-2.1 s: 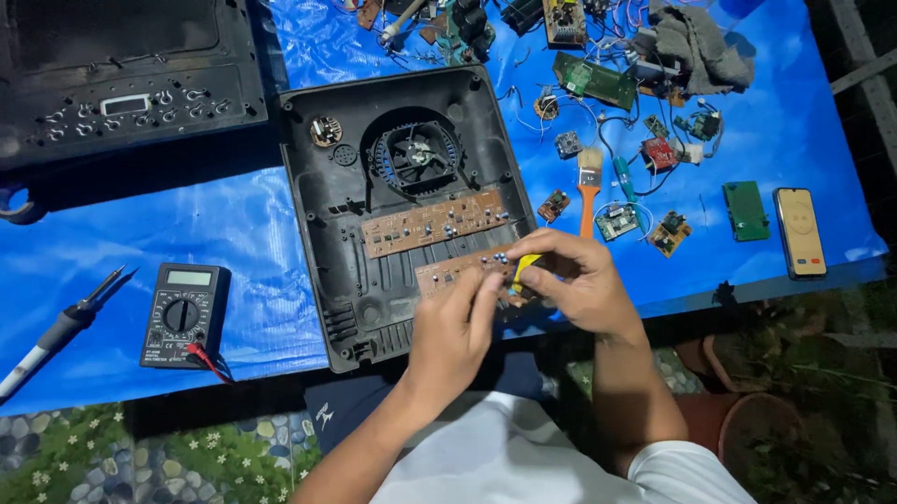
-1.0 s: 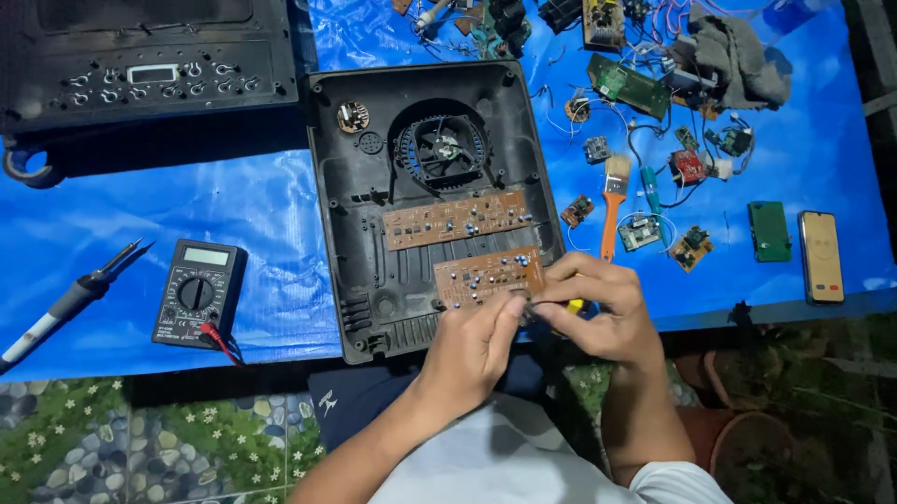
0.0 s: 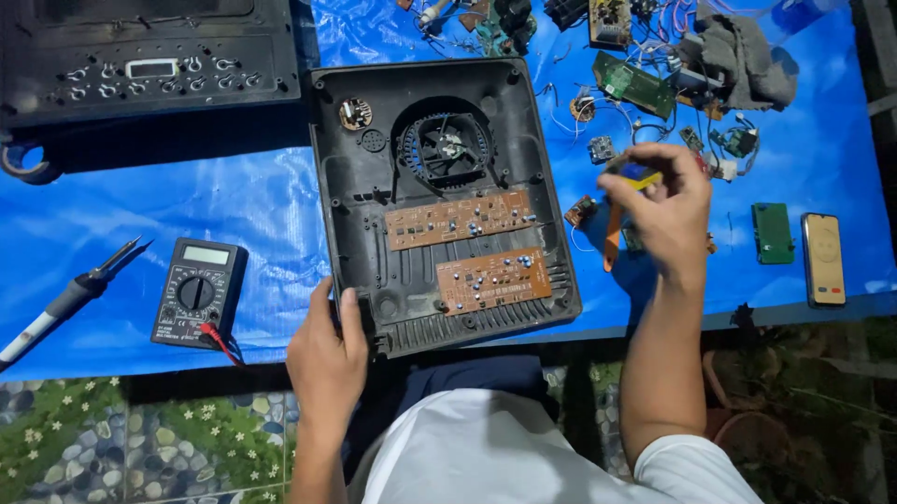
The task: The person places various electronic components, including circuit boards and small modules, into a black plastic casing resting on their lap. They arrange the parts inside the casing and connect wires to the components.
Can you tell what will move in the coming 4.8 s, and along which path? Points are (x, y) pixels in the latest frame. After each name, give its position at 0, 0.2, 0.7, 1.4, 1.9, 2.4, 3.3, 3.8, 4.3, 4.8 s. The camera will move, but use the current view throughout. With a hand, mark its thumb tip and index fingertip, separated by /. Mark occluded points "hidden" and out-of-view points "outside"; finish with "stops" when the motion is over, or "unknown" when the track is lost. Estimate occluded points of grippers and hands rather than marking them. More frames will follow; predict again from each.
small circuit board with yellow transformer: (634, 176) (599, 168) (491, 163) (430, 158) (393, 152) (361, 161) (362, 164) (373, 168) stops
left hand: (348, 299)/(327, 281) (340, 304)/(335, 280) (337, 301)/(333, 283) (330, 296)/(341, 284) (327, 295)/(339, 284) (323, 296)/(336, 281) (323, 300)/(333, 282) (323, 300)/(336, 282) (336, 315)/(331, 291) (336, 311)/(330, 289)
right hand: (605, 185)/(635, 153) (571, 184)/(599, 151) (474, 175)/(488, 147) (429, 179)/(415, 146) (392, 166)/(375, 131) (376, 173)/(342, 144) (370, 172)/(357, 147) (412, 156)/(390, 97) (662, 177)/(679, 146) (662, 199)/(680, 171)

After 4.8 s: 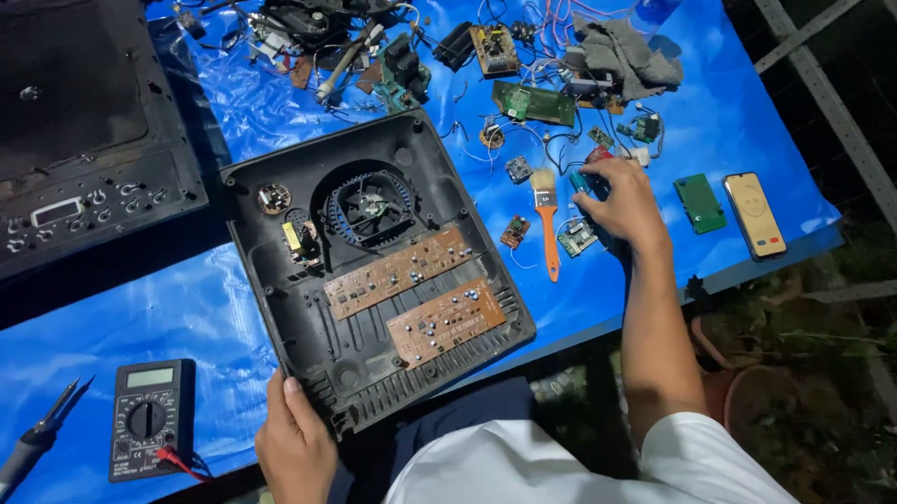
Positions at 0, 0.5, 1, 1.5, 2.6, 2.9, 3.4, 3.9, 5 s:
green circuit board with silver components: (576, 237) (576, 237) (573, 224) (526, 244) (375, 334) (374, 337) (369, 341) stops
right hand: (578, 199)/(586, 171) (572, 232)/(576, 200) (566, 242)/(569, 199) (541, 264)/(528, 208) (374, 381)/(371, 336) (386, 380)/(374, 339) (392, 375)/(368, 349) (390, 376)/(369, 352) (394, 352)/(373, 335)

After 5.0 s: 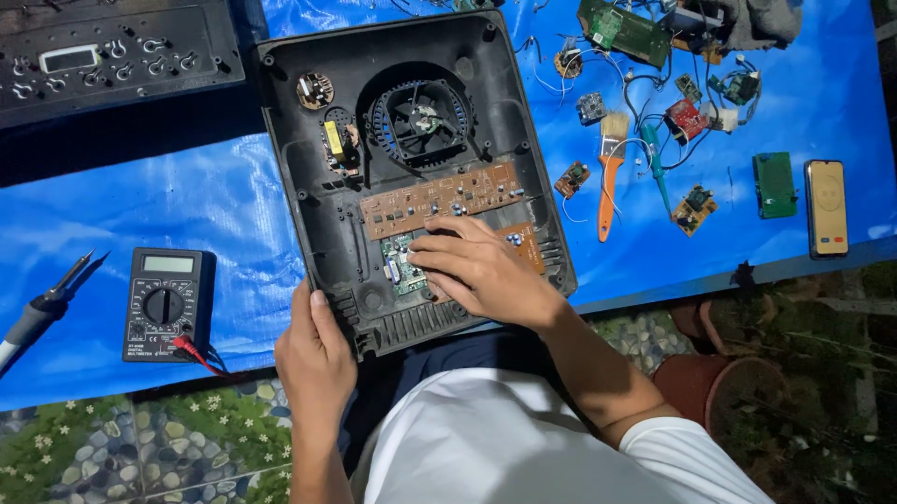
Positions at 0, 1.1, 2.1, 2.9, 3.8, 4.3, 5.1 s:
small brown circuit board: (572, 179) (572, 179) (572, 179) (554, 151) (354, 226) (348, 234) (349, 242)
short white wire: (570, 216) (570, 216) (570, 216) hidden hidden (367, 282) (376, 330)
left hand: (316, 301)/(315, 276) (317, 302)/(315, 276) (323, 304)/(318, 278) (318, 305)/(315, 280) (322, 307)/(284, 281) (366, 311)/(381, 321) (373, 361)/(374, 357)
right hand: (432, 279)/(413, 258) (424, 285)/(416, 270) (606, 202)/(610, 176) (546, 166)/(565, 130) (348, 256)/(330, 221) (337, 256)/(337, 233) (357, 253)/(331, 221)

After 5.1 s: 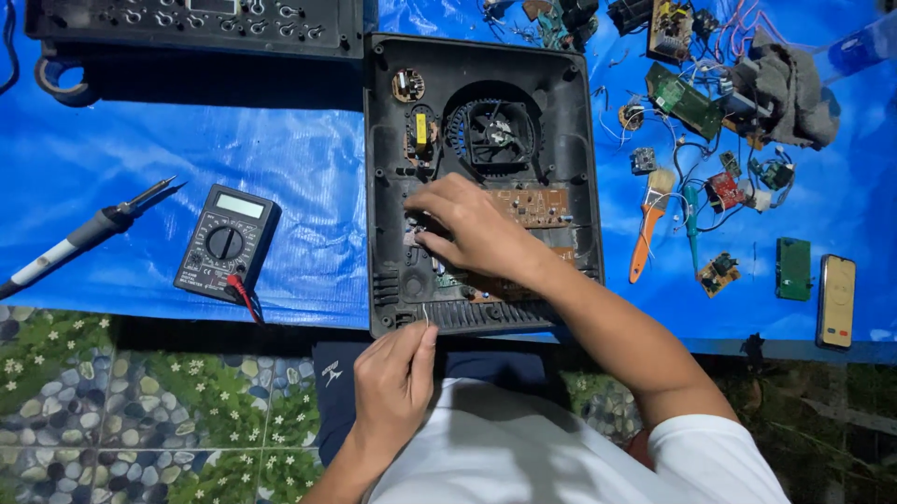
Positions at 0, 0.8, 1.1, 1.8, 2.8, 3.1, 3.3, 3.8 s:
short white wire: (425, 314) (419, 313) (418, 314) (416, 314) (493, 341) (519, 350) (635, 284) (652, 238)
left hand: (431, 335)/(432, 332) (424, 333)/(427, 329) (425, 331)/(427, 331) (423, 332)/(426, 328) (445, 357)/(449, 351) (488, 372)/(491, 365) (474, 366)/(475, 362) (489, 417)/(491, 410)
right hand: (425, 239)/(412, 204) (423, 240)/(413, 214) (417, 242)/(418, 214) (413, 242)/(407, 212) (474, 358)/(465, 348) (556, 338)/(556, 330) (660, 283)/(662, 275) (716, 252)/(727, 246)

